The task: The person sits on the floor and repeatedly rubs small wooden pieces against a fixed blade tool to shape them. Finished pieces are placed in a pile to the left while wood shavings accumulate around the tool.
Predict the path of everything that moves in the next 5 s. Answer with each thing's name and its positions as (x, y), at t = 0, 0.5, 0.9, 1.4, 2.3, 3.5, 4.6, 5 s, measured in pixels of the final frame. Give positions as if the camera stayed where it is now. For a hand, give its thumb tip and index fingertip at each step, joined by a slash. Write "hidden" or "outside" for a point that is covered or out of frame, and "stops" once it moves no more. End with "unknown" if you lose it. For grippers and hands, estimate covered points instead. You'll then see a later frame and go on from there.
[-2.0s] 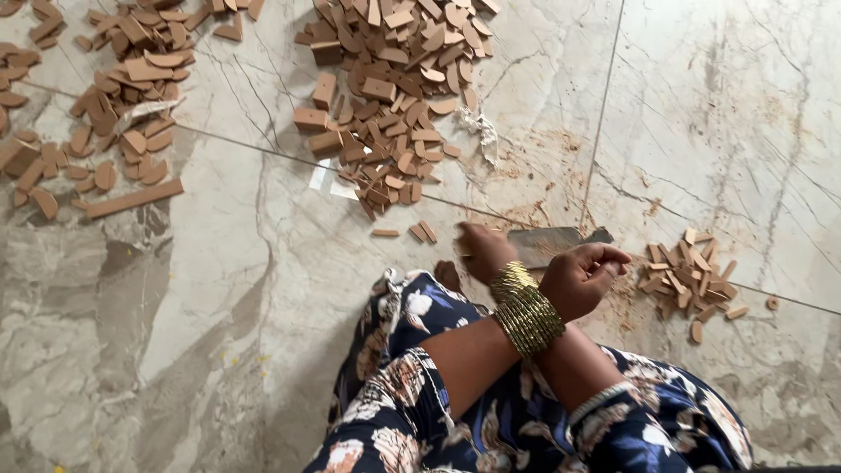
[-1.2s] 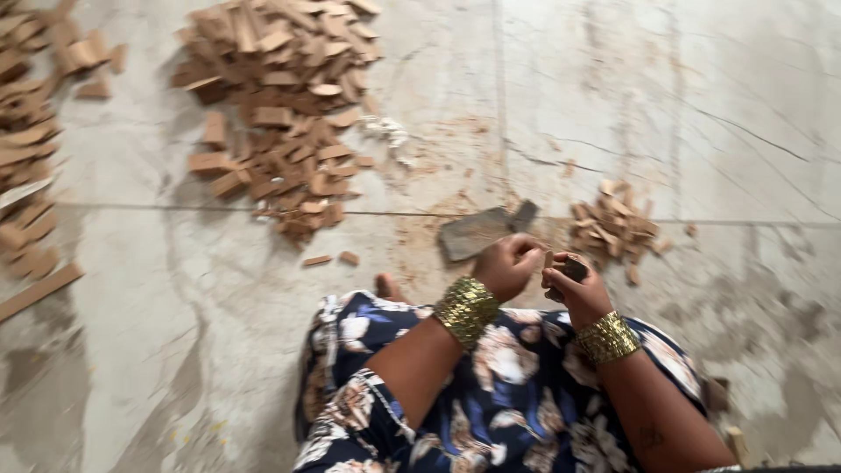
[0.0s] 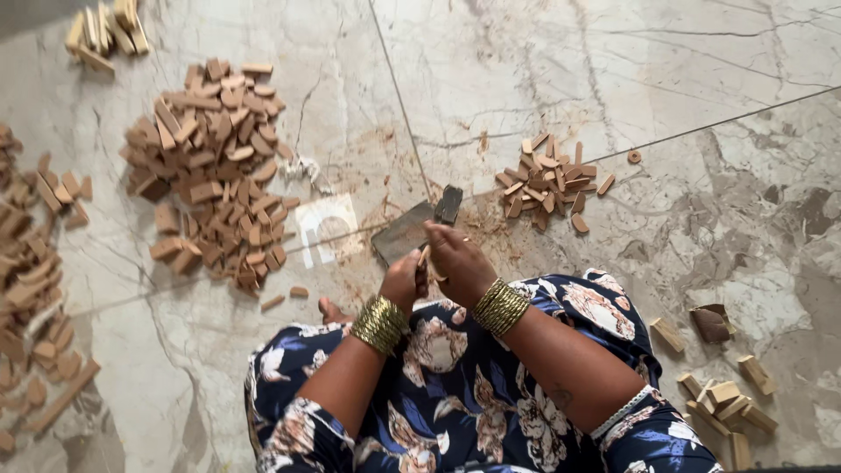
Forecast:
small folded sandpaper: (431, 258) (441, 254) (451, 240) (460, 236) (464, 238) (441, 253) (470, 234) (438, 261)
small flat wooden piece: (423, 256) (440, 258) (446, 250) (448, 242) (460, 242) (444, 246) (456, 245) (442, 249)
left hand: (419, 252)/(426, 268) (429, 251)/(437, 266) (436, 248)/(441, 267) (437, 248)/(434, 264) (442, 242)/(451, 241) (431, 244)/(437, 261) (436, 247)/(447, 266) (437, 248)/(438, 260)
right hand: (440, 259)/(429, 220) (451, 262)/(433, 227) (453, 246)/(439, 223) (459, 240)/(449, 207) (466, 238)/(453, 207) (453, 245)/(434, 221) (452, 237)/(450, 224) (444, 261)/(419, 236)

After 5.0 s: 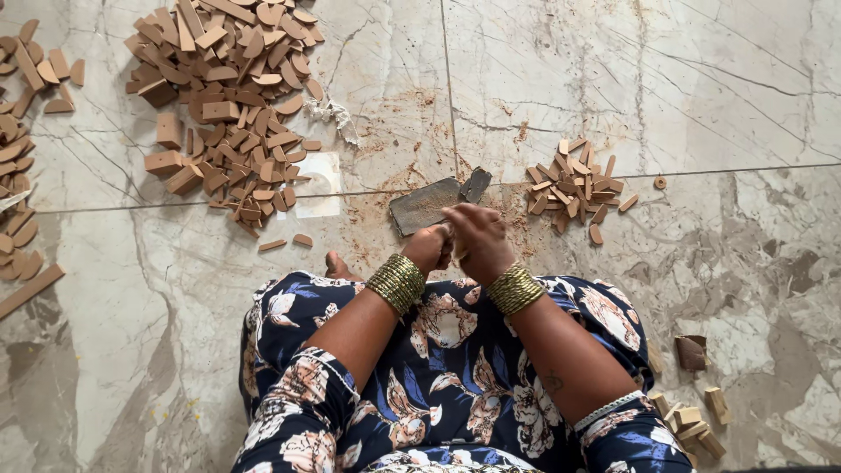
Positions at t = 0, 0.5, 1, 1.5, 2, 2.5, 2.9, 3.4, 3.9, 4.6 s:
small folded sandpaper: (456, 240) (471, 232) (451, 260) (512, 268) (469, 256) (464, 237) (462, 243) (458, 250) (500, 216) (553, 207)
small flat wooden piece: (448, 231) (448, 222) (446, 232) (445, 242) (444, 253) (444, 249) (444, 246) (443, 243) hidden hidden
left hand: (452, 228)/(450, 240) (449, 224)/(449, 238) (436, 234)/(446, 253) (469, 270)/(477, 285) (440, 250)/(442, 262) (454, 231)/(448, 248) (438, 236)/(433, 254) (435, 239)/(425, 255) (442, 230)/(443, 246) (303, 190)/(297, 188)
right hand: (460, 242)/(444, 211) (476, 219)/(454, 195) (452, 261)/(438, 251) (502, 267)/(510, 235) (472, 260)/(456, 237) (474, 226)/(458, 206) (465, 248)/(446, 222) (460, 240)/(449, 231) (501, 208)/(492, 211) (540, 202)/(543, 195)

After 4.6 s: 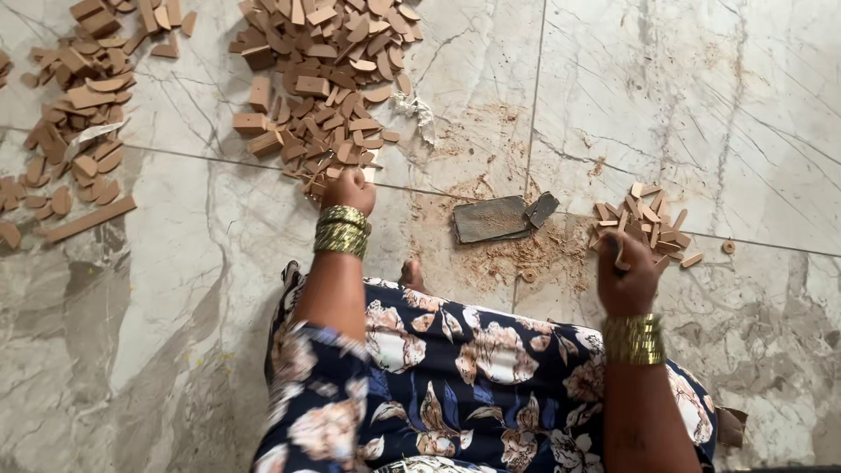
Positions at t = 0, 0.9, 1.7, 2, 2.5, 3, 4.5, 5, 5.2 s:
small folded sandpaper: (614, 250) (527, 268) (530, 258) (531, 254) (526, 260) (516, 262) (524, 262) (530, 262) (500, 283)
left hand: (366, 180)/(360, 176) (496, 249)/(501, 254) (504, 261)/(511, 267) (505, 251)/(508, 256) (504, 267)/(505, 254) (490, 236)/(491, 234) (497, 253)/(502, 261) (503, 253)/(497, 273) (495, 264)/(496, 278)
right hand: (602, 242)/(606, 235) (528, 275)/(526, 246) (511, 275)/(504, 241) (529, 270)/(536, 230) (524, 269)/(527, 234) (518, 275)/(517, 236) (526, 275)/(527, 232) (530, 267)/(534, 231) (505, 282)/(498, 249)

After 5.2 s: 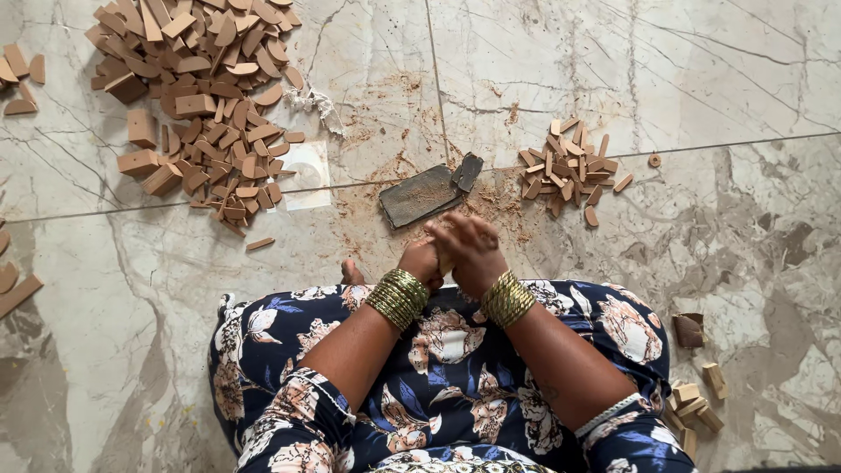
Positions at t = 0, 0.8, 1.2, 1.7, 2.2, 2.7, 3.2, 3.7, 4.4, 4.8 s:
small folded sandpaper: (444, 255) (468, 227) (468, 228) (452, 241) (467, 225) (517, 194) (477, 226) (469, 232) (447, 228) (465, 204)
small rounded wooden piece: (442, 247) (436, 242) (446, 246) (445, 246) (487, 229) hidden hidden hidden hidden hidden
thin narrow wooden piece: (260, 243) (260, 243) (260, 243) (260, 243) (260, 243) (260, 243) hidden hidden (435, 228) (432, 212)
left hand: (437, 237)/(441, 251) (428, 219)/(438, 241) (441, 224)/(445, 246) (449, 233)/(457, 233) (450, 242)/(457, 223) (447, 224)/(453, 210) (267, 196)/(267, 200) (283, 214)/(273, 212) (437, 227)/(446, 229) (431, 213)/(438, 213)
right hand: (451, 252)/(432, 223) (472, 242)/(467, 202) (480, 245)/(468, 205) (465, 254)/(452, 210) (471, 234)/(482, 200) (509, 194)/(516, 176) (481, 242)/(473, 214) (460, 241)/(462, 220) (450, 230)/(439, 198) (469, 220)/(463, 184)

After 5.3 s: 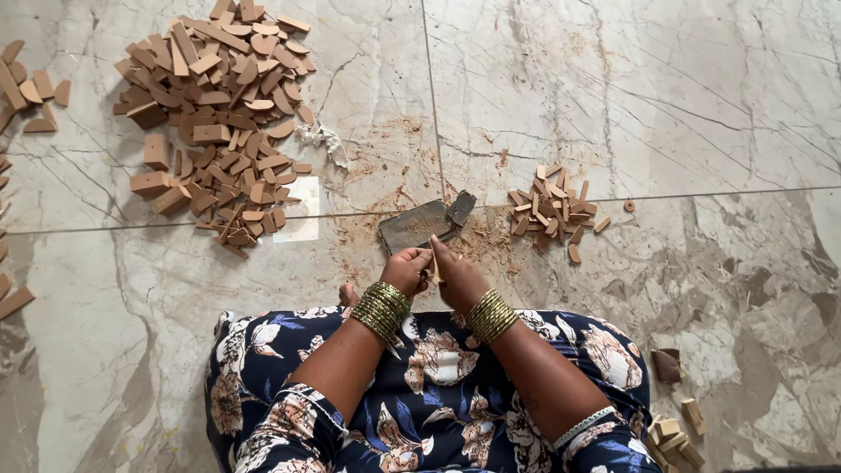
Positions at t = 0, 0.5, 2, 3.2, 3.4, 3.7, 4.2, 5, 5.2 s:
small folded sandpaper: (436, 265) (449, 257) (463, 246) (436, 266) (452, 254) (436, 262) (434, 263) (456, 246) (457, 256)
thin narrow wooden piece: (426, 264) (418, 251) (444, 252) (423, 261) (436, 265) (424, 260) (424, 259) (428, 244) (435, 253)
left hand: (428, 250)/(431, 256) (416, 241)/(419, 236) (433, 253)/(427, 244) (422, 256)/(424, 251) (430, 266)/(436, 264) (425, 258)/(430, 257) (428, 253)/(428, 251) (415, 242)/(419, 241) (433, 252)/(432, 244)
right hand: (449, 272)/(435, 236) (449, 260)/(441, 228) (466, 260)/(460, 230) (443, 259)/(436, 231) (458, 265)/(447, 228) (445, 269)/(432, 236) (442, 263)/(433, 237) (449, 248)/(449, 231) (449, 252)/(449, 246)

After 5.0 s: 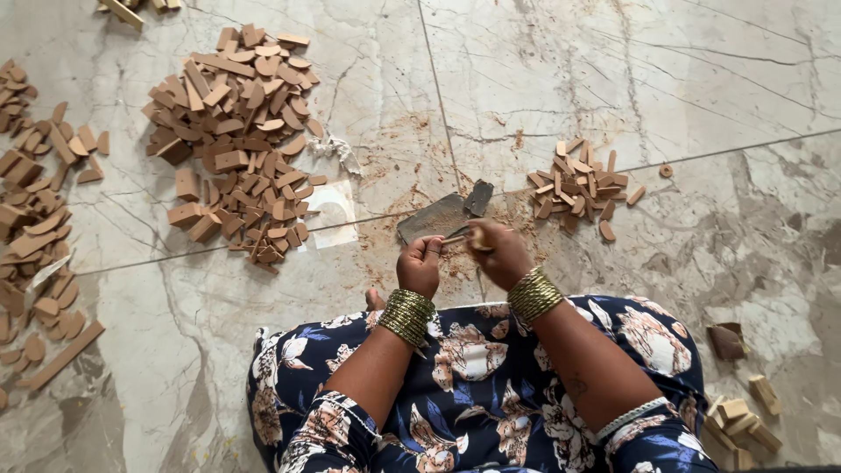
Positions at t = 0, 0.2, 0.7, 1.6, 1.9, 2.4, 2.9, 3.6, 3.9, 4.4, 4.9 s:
small folded sandpaper: (478, 238) (481, 248) (559, 218) (486, 265) (485, 255) (461, 258) (474, 248) (496, 232) (475, 251) (475, 247) (478, 244)
thin narrow wooden piece: (452, 239) (460, 247) (464, 210) hidden hidden hidden hidden hidden hidden hidden hidden
small slim wooden piece: hidden hidden hidden hidden (389, 206) (450, 248) (459, 250) (459, 244) (459, 248) (463, 249) (466, 255)
left hand: (437, 238)/(442, 237) (456, 247)/(456, 238) (463, 215)/(459, 198) (287, 199)/(285, 205) (396, 198)/(401, 207) (449, 239)/(458, 249) (461, 254)/(467, 256) (462, 249)/(462, 245) (464, 253)/(464, 246) (462, 251)/(460, 248) (459, 256)/(465, 266)
right hand: (471, 241)/(470, 223) (473, 245)/(472, 239) (537, 209)/(552, 190) (484, 276)/(476, 253) (483, 264)/(473, 237) (478, 263)/(458, 232) (482, 254)/(463, 221) (491, 238)/(488, 215) (486, 252)/(469, 228) (486, 256)/(472, 227) (483, 253)/(463, 223)

